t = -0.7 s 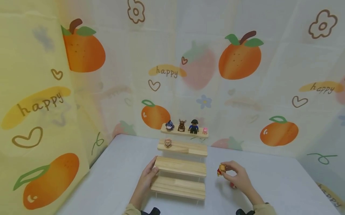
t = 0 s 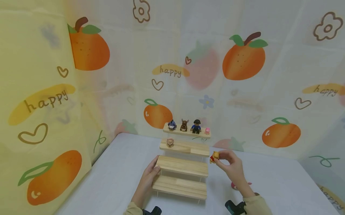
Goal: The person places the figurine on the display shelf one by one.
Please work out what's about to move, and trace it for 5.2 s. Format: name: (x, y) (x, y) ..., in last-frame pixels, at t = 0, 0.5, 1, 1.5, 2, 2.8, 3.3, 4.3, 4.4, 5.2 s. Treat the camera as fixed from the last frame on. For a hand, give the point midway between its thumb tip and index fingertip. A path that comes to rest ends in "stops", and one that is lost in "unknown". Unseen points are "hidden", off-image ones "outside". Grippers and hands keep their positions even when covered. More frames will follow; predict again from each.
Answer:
yellow bear figurine with red shirt: (215, 158) (201, 147) (189, 145) (186, 144) (184, 144) (181, 143) stops
right hand: (213, 156) (199, 146) (187, 143) (184, 143) (183, 141) (179, 141) (179, 143) (181, 148) (182, 148) (204, 153)

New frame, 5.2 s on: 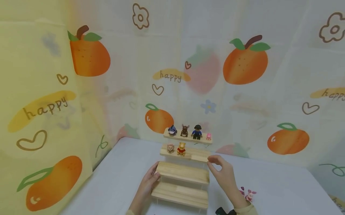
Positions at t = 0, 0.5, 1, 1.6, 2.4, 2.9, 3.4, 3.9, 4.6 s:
dark pink bear cake figurine: (242, 192) (242, 192) (242, 192) (242, 192) (239, 192) (238, 191) (237, 188) (239, 182) (233, 172)
right hand: (204, 160) (223, 168) (233, 175) (233, 186) (236, 188) (236, 189) (235, 185) (237, 180) (231, 169)

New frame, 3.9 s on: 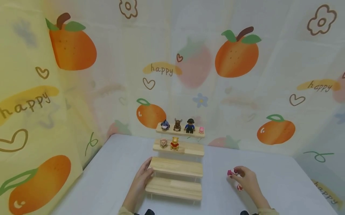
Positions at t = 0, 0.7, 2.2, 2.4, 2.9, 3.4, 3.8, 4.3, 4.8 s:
dark pink bear cake figurine: (231, 174) (225, 165) (197, 150) (195, 149) (190, 148) stops
right hand: (229, 172) (223, 161) (195, 146) (193, 145) (188, 143) (186, 143) (190, 144) (208, 149) (227, 159)

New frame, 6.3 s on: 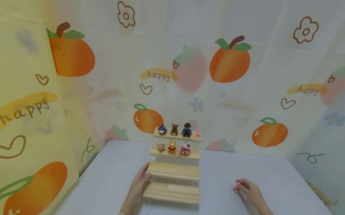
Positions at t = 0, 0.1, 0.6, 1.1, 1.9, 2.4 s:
pink piglet figurine with long ears: (237, 188) (237, 187) (226, 174) (214, 162) (199, 151) (197, 150)
right hand: (232, 181) (232, 180) (224, 170) (214, 159) (198, 147) (194, 146)

